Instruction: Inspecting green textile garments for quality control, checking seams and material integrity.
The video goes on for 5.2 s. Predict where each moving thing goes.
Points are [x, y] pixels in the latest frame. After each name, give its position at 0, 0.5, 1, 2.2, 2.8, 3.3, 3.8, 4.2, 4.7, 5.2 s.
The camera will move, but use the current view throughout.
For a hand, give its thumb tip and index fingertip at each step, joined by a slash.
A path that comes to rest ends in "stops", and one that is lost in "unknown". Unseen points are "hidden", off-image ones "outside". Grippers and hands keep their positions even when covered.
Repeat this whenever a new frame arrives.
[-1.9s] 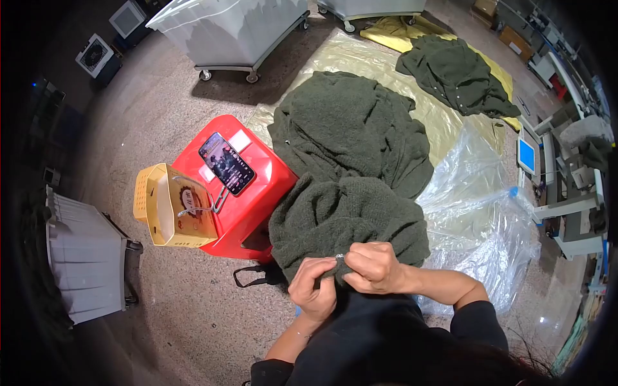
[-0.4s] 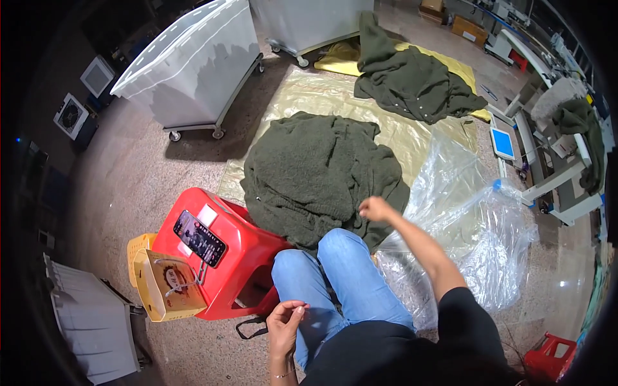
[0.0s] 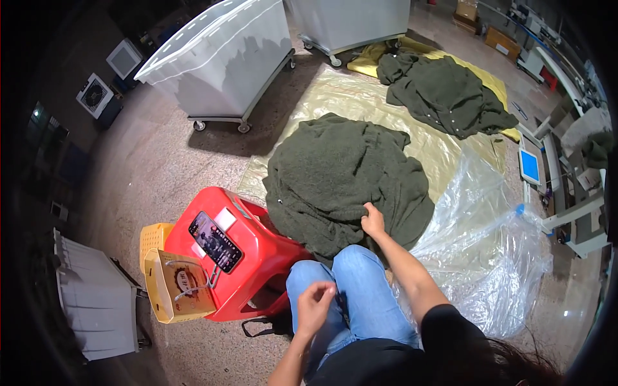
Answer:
dark green knit cardigan: [333, 174] [352, 206] outside [326, 378] [314, 357] [319, 339] [320, 341] [314, 340] stops
left hand: [333, 291]/[331, 287] [330, 211]/[328, 200] outside [284, 324]/[281, 320] [321, 319]/[324, 311] [303, 301]/[301, 297] [313, 319]/[318, 311] [306, 310]/[302, 296] [311, 317]/[312, 310] [311, 315]/[314, 310]
right hand: [365, 216]/[364, 207] [445, 240]/[441, 223] [473, 273]/[476, 268] [477, 256]/[478, 247] [337, 325]/[327, 319] [339, 335]/[325, 331] [336, 327]/[328, 322] [345, 320]/[336, 319] [329, 323]/[323, 322] [327, 322]/[322, 322]

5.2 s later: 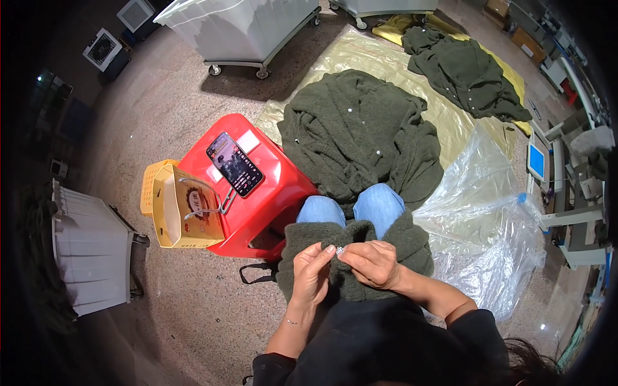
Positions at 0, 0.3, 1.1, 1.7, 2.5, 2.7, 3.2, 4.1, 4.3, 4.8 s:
dark green knit cardigan: [350, 257] [349, 266] [352, 257] [351, 261] [354, 267] [354, 270] [354, 271] [349, 267] [354, 262] [359, 263]
left hand: [331, 248]/[335, 243] [339, 257]/[336, 248] [335, 258]/[331, 252] [331, 271]/[332, 265] [324, 254]/[324, 255] [340, 253]/[337, 251] [332, 257]/[332, 251] [332, 247]/[333, 240] [312, 251]/[313, 242] [314, 247]/[318, 239]
right hand: [348, 257]/[345, 254] [355, 258]/[348, 249] [355, 261]/[349, 252] [345, 276]/[353, 267] [371, 220]/[373, 213] [344, 261]/[350, 252] [339, 254]/[344, 249] [341, 259]/[345, 253] [372, 257]/[372, 242] [399, 243]/[388, 233]

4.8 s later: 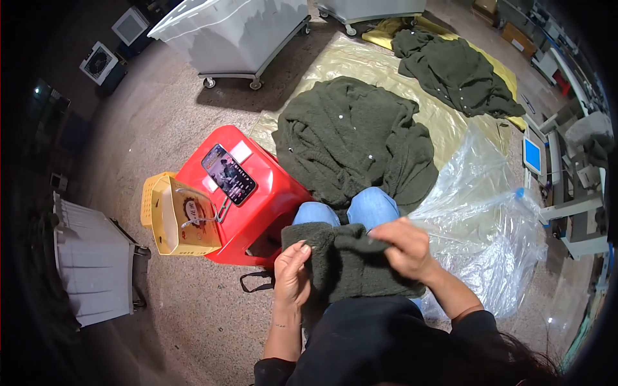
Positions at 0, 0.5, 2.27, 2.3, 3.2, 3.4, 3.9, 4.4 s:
left hand: [307, 249]/[311, 241] [327, 251]/[329, 247] [329, 263]/[325, 260] [330, 264]/[327, 261] [331, 271]/[324, 267] [326, 270]/[324, 271] [299, 269]/[300, 266] [325, 266]/[324, 257]
right hand: [391, 242]/[378, 232] [352, 260]/[340, 252] [357, 264]/[342, 253] [358, 264]/[342, 252] [347, 282]/[351, 272] [343, 281]/[350, 273] [376, 236]/[366, 224] [326, 249]/[331, 250]

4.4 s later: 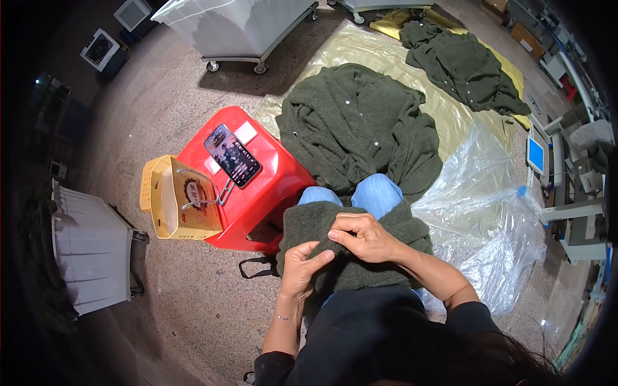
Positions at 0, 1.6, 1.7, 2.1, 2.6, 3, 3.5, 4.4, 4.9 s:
dark green knit cardigan: [351, 255] [357, 245] [355, 245] [352, 239] [350, 240] [349, 238] [349, 245] [343, 240] [341, 235]
left hand: [330, 253]/[329, 244] [299, 243]/[304, 240] [302, 242]/[307, 238] [325, 247]/[327, 241] [328, 253]/[322, 248] [328, 260]/[327, 258] [314, 257]/[311, 253] [331, 251]/[331, 245] [334, 249]/[332, 240]
right hand: [332, 236]/[337, 237] [426, 212]/[415, 198] [426, 213]/[415, 200] [348, 259]/[342, 252] [351, 253]/[337, 243] [346, 270]/[351, 263] [374, 214]/[370, 210] [334, 247]/[337, 242] [337, 246]/[341, 243]

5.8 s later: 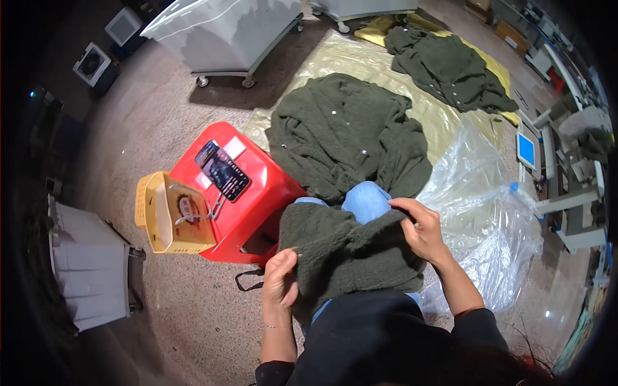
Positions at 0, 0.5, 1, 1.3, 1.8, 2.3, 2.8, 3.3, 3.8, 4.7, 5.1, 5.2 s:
dark green knit cardigan: [348, 251] [343, 241] [339, 246] [341, 239] stops
left hand: [294, 255]/[295, 250] [313, 255]/[312, 248] [325, 268]/[322, 262] [314, 264]/[313, 262] [317, 262]/[313, 258] [316, 263]/[314, 262] [317, 268]/[315, 268] [320, 270]/[315, 271] [314, 266]/[311, 266] [319, 269]/[315, 270] stops
right hand: [402, 222]/[390, 210] [335, 265]/[326, 258] [345, 262]/[328, 254] [337, 269]/[333, 262] [341, 265]/[333, 257] [334, 281]/[343, 270] [341, 275]/[337, 266] [332, 276]/[335, 267] [339, 271]/[333, 262] [344, 271]/[335, 262] [335, 279]/[342, 270] [332, 281]/[339, 271]

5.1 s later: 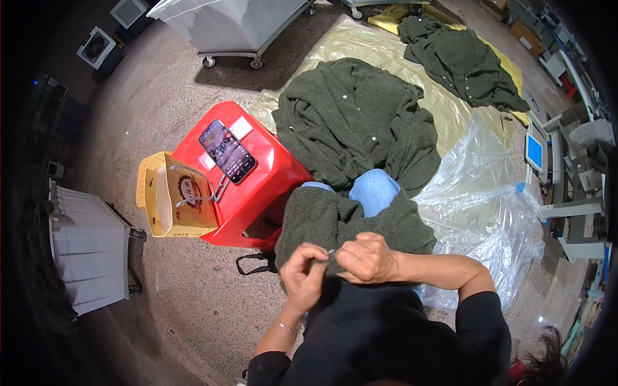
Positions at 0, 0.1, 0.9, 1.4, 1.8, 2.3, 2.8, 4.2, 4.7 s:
dark green knit cardigan: [348, 229] [349, 228] [348, 227] [356, 245] [465, 51] [473, 67] stops
dark green knit cardigan: [356, 117] [356, 117] [356, 117] [356, 117] [356, 117] [356, 117] [356, 117] [396, 302] [386, 245]
left hand: [327, 258]/[323, 258] [328, 261]/[324, 262] [325, 251]/[324, 249] [320, 271]/[325, 249] [294, 255]/[290, 242] [332, 248]/[329, 239] [345, 202]/[343, 199] [172, 355]/[163, 342] [258, 272]/[253, 268]
right hand: [340, 269]/[348, 260] [337, 271]/[346, 261] [345, 256]/[341, 244] [357, 278]/[333, 274] unknown

